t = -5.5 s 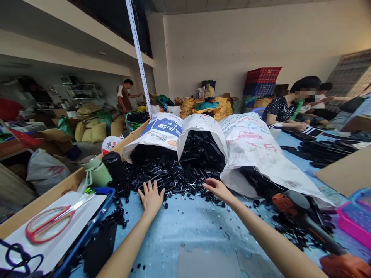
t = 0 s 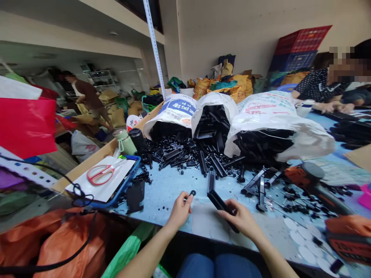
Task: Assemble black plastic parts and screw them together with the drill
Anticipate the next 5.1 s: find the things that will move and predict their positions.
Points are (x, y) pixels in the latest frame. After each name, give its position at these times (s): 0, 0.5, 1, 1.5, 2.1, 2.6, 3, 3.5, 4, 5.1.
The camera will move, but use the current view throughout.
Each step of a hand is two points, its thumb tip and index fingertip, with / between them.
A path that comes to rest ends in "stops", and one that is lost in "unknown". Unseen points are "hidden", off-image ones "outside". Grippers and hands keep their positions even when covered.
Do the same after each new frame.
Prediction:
black plastic channel piece: (223, 210) (220, 209) (216, 210) (215, 207) (214, 206) (213, 218) (212, 218) (206, 214) (204, 215) (216, 215)
black plastic arm with round end: (253, 181) (253, 181) (253, 181) (253, 181) (253, 181) (253, 181) (252, 186) (246, 223) (234, 230) (246, 229)
small round black cap: (192, 193) (204, 210) (208, 210) hidden hidden hidden hidden hidden hidden hidden
left hand: (193, 196)/(191, 202) (203, 213)/(202, 211) (208, 215)/(209, 203) (207, 208)/(209, 195) (205, 203)/(210, 193) (197, 211)/(193, 201) (215, 221)/(223, 216) (217, 221)/(220, 212) (226, 229)/(223, 214) (187, 174)/(187, 174)
right hand: (222, 210)/(224, 208) (216, 213)/(213, 200) (216, 216)/(210, 200) (212, 214)/(210, 195) (211, 214)/(214, 193) (243, 197)/(241, 188) (261, 178)/(255, 179) (255, 231)/(255, 227) (237, 237)/(242, 233) (229, 188)/(227, 187)

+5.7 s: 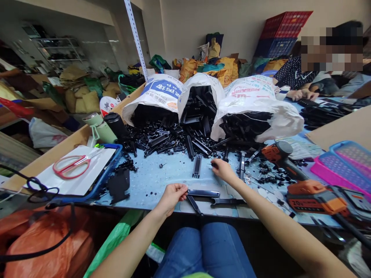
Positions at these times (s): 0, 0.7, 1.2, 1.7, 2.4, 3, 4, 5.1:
black plastic channel piece: (203, 194) (202, 193) (204, 194) (204, 197) (190, 201) (194, 200) (226, 242) (191, 163)
black plastic channel piece: (197, 165) (197, 165) (197, 165) (197, 165) (197, 165) (197, 165) (197, 165) (210, 194)
black plastic arm with round end: (228, 202) (228, 202) (222, 200) (220, 200) hidden hidden hidden hidden
left hand: (190, 186)/(187, 191) (193, 186)/(191, 182) (213, 204)/(211, 190) (220, 209)/(214, 195) (196, 205)/(192, 210) (198, 205)/(194, 210) (202, 240)/(219, 225) (152, 154)/(150, 151)
right hand: (214, 167)/(212, 163) (218, 191)/(220, 193) (222, 199)/(216, 191) (225, 206)/(217, 194) (193, 201)/(186, 190) (189, 184)/(185, 181) (227, 211)/(206, 202) (214, 197)/(214, 187)

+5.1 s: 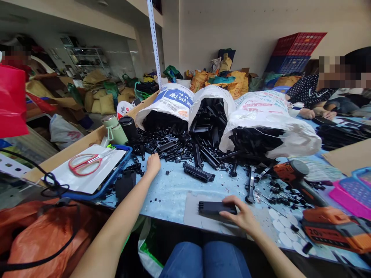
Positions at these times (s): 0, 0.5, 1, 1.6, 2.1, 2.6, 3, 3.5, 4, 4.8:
black plastic channel piece: (217, 208) (211, 204) (214, 197) (210, 201) (206, 212) (196, 207) (195, 208) (194, 210) (202, 208) (204, 206)
black plastic arm with round end: (250, 185) (250, 185) (250, 185) (250, 185) (253, 177) (227, 225) (223, 223) (224, 218) (233, 218) (233, 218)
left hand: (160, 159)/(158, 156) (200, 195)/(201, 185) (204, 196)/(207, 186) (204, 192)/(210, 184) (202, 210)/(208, 196) (211, 213)/(215, 206) (220, 238)/(213, 208) (218, 227)/(213, 210) (171, 175)/(173, 173) (190, 201)/(188, 203)
right hand: (221, 213)/(222, 201) (210, 192)/(205, 183) (213, 205)/(208, 187) (209, 205)/(212, 187) (237, 182)/(245, 172) (232, 228)/(231, 222) (225, 230)/(229, 226) (227, 223)/(231, 218) (249, 187)/(248, 186) (221, 206)/(219, 206)

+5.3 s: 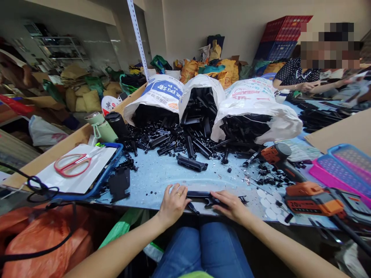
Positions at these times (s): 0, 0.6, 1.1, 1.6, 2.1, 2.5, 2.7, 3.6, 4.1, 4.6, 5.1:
black plastic channel piece: (197, 195) (225, 235) (197, 174) (192, 166) stops
black plastic channel piece: hidden hidden (200, 145) (209, 169) (205, 180) (210, 184) (213, 187) (202, 188) (205, 194) (195, 195) (194, 199)
black plastic arm with round end: hidden hidden hidden hidden hidden hidden hidden (221, 144) (220, 147) (224, 206) (221, 205)
small round black cap: hidden hidden hidden hidden (179, 171) (195, 180) (204, 183) hidden hidden hidden hidden
left hand: (190, 199)/(191, 188) (203, 220)/(215, 226) (204, 182)/(204, 171) (133, 157)/(135, 157) (185, 174)/(183, 170) (193, 185)/(196, 177) (205, 188)/(205, 176) (195, 188)/(197, 178) (202, 193)/(209, 187) (211, 200)/(213, 192) (218, 213)/(211, 197)
right hand: (215, 205)/(210, 192) (231, 209)/(210, 209) (200, 148)/(201, 139) (205, 169)/(204, 165) (205, 183)/(203, 174) unknown

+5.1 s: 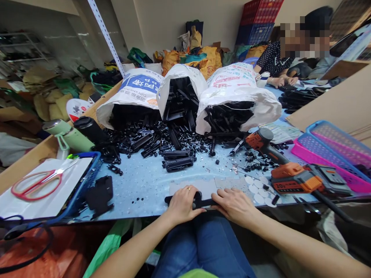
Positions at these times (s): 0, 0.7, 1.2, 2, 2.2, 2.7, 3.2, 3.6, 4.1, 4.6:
black plastic channel piece: (183, 199) (199, 194) (195, 193) (195, 193) (197, 194) (197, 200) (208, 239) (190, 190) (173, 174) (173, 174)
black plastic channel piece: hidden hidden hidden hidden hidden hidden hidden hidden (172, 132) (187, 166)
black plastic arm with round end: (208, 202) (223, 203) (223, 203) (224, 205) (223, 202) (214, 202) hidden hidden hidden hidden
left hand: (206, 211)/(199, 194) (222, 162)/(222, 163) (178, 184)/(178, 188) (183, 188)/(180, 183) (210, 212)/(206, 193) (214, 211)/(207, 196) (193, 220)/(193, 225) (197, 213)/(192, 186) (154, 153)/(154, 148) (150, 139)/(151, 136)
right hand: (213, 205)/(216, 201) (225, 181)/(224, 180) (219, 155)/(215, 150) (212, 206)/(208, 192) (213, 207)/(211, 190) (214, 208)/(208, 194) (231, 240)/(227, 226) (183, 167)/(180, 164) (172, 139)/(168, 141) (185, 161)/(179, 155)

